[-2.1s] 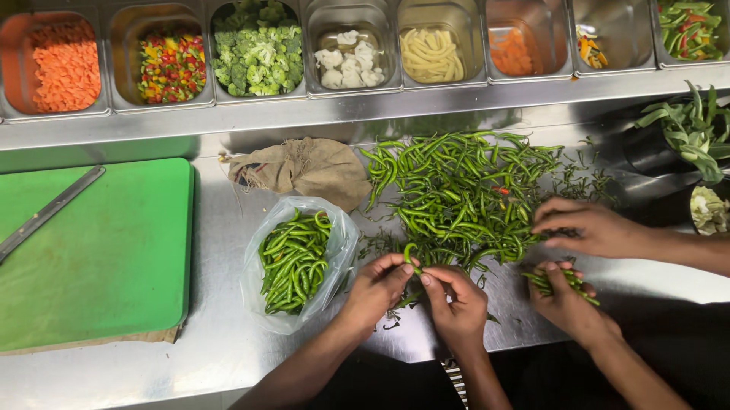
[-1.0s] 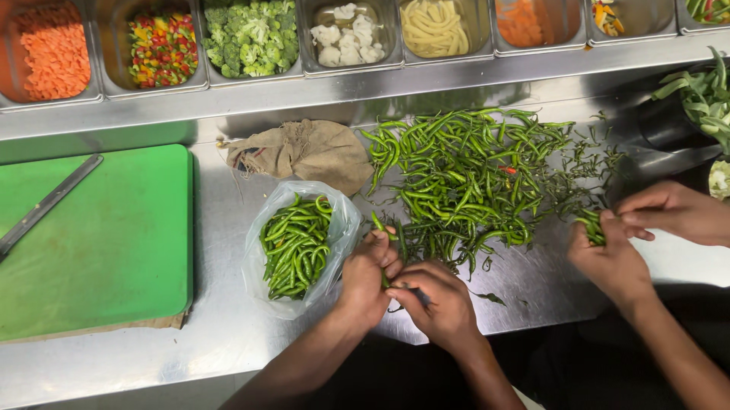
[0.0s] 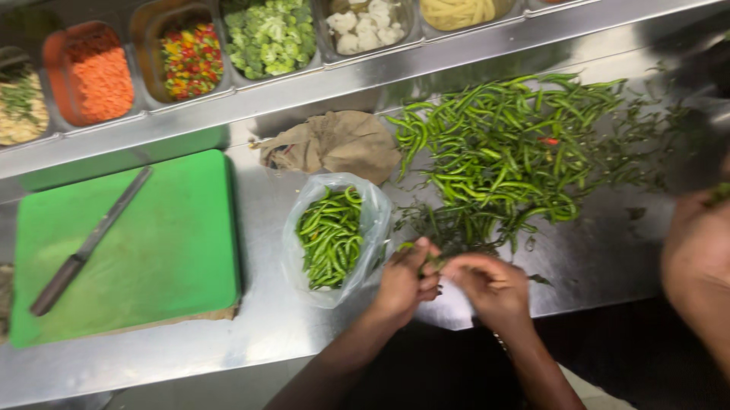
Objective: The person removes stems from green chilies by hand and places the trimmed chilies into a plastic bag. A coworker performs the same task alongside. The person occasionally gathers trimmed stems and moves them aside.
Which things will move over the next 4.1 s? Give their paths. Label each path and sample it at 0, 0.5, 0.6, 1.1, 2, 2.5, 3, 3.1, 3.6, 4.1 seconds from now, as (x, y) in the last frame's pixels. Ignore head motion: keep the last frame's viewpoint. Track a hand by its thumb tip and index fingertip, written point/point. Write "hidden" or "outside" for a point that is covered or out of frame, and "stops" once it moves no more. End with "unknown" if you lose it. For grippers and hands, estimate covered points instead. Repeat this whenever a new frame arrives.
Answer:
handful of green chilies: (417, 260) (408, 281) (411, 280) (425, 274) (427, 273) (428, 272) (421, 235) (422, 241) (443, 267) (432, 272)
green chili: hidden hidden hidden hidden hidden hidden (432, 212) (444, 231) hidden hidden
left hand: (422, 242)/(432, 253) (415, 262)/(421, 258) (416, 252)/(418, 246) (424, 249)/(432, 259) (443, 262)/(446, 259) (424, 249)/(432, 258) (431, 227)/(427, 223) (436, 231)/(433, 226) (451, 253)/(454, 273) (441, 249)/(446, 261)
right hand: (453, 275)/(449, 272) (437, 240)/(445, 234) (436, 240)/(441, 232) (388, 249)/(384, 253) (378, 150)/(365, 134) (453, 212)/(466, 200) (453, 219)/(459, 214) (460, 240)/(464, 234) (464, 260)/(460, 259) (446, 214)/(444, 199)

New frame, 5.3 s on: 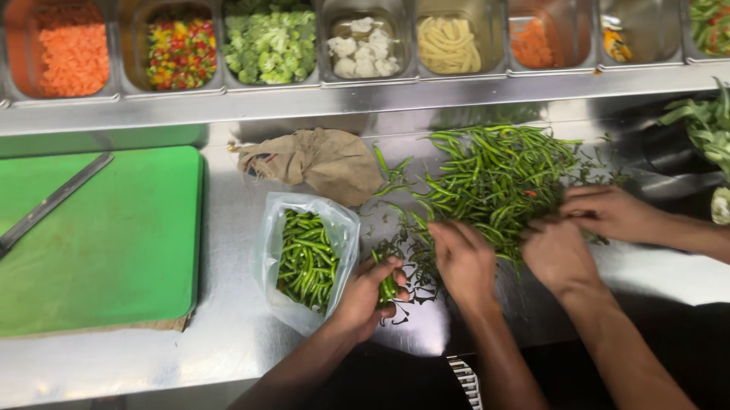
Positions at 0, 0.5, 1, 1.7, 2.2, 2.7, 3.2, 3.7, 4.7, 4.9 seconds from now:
handful of green chilies: (386, 282) (401, 302) (390, 293) (380, 293) (389, 275) (380, 276) (384, 296) stops
green chili: hidden (410, 302) (410, 283) hidden hidden hidden hidden hidden hidden hidden
green chili: hidden hidden hidden (437, 253) (417, 245) (414, 270) hidden hidden hidden hidden
left hand: (393, 261)/(399, 264) (412, 268)/(409, 289) (402, 288)/(411, 271) (384, 271)/(390, 276) (406, 268)/(402, 263) (391, 256)/(391, 264) (388, 267)/(394, 276) (396, 268)/(401, 284) (388, 271)/(393, 278) (386, 262)/(400, 270)
right hand: (435, 232)/(432, 223) (424, 295)/(424, 286) (431, 287)/(435, 272) (447, 258)/(440, 244) (431, 253)/(431, 240) (434, 273)/(429, 263) (429, 275)/(422, 265) (409, 288)/(408, 277) (421, 235)/(419, 222) (416, 263)/(419, 254)

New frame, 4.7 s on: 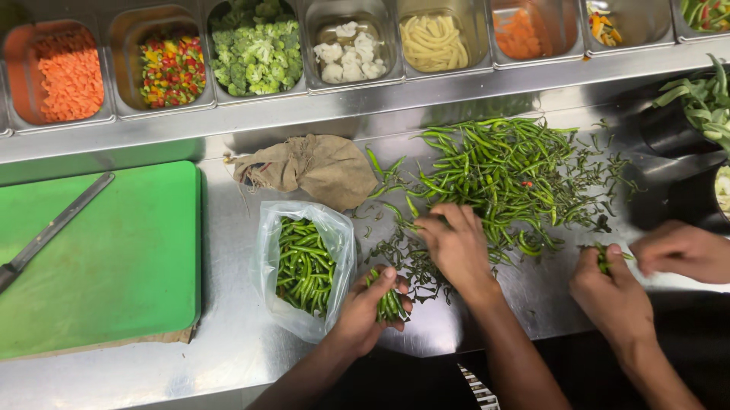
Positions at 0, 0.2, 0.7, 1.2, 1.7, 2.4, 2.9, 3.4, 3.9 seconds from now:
handful of green chilies: (387, 298) (390, 294) (388, 291) (389, 289) (383, 290) (389, 289) (383, 284) (390, 275) (392, 281)
green chili: hidden (416, 246) (407, 281) (406, 285) hidden hidden hidden hidden hidden
left hand: (390, 273)/(396, 279) (387, 263)/(403, 270) (400, 270)/(404, 276) (399, 274)/(405, 280) (390, 270)/(394, 280) (394, 264)/(401, 269) (392, 265)/(393, 270) (413, 279)/(409, 266) (402, 262)/(413, 263)
right hand: (420, 234)/(418, 222) (417, 263)/(419, 253) (421, 294)/(424, 285) (419, 291)/(415, 286) (401, 299)/(402, 299) (418, 272)/(423, 269) (427, 213)/(429, 204) (423, 271)/(428, 263) (425, 277)/(425, 263)

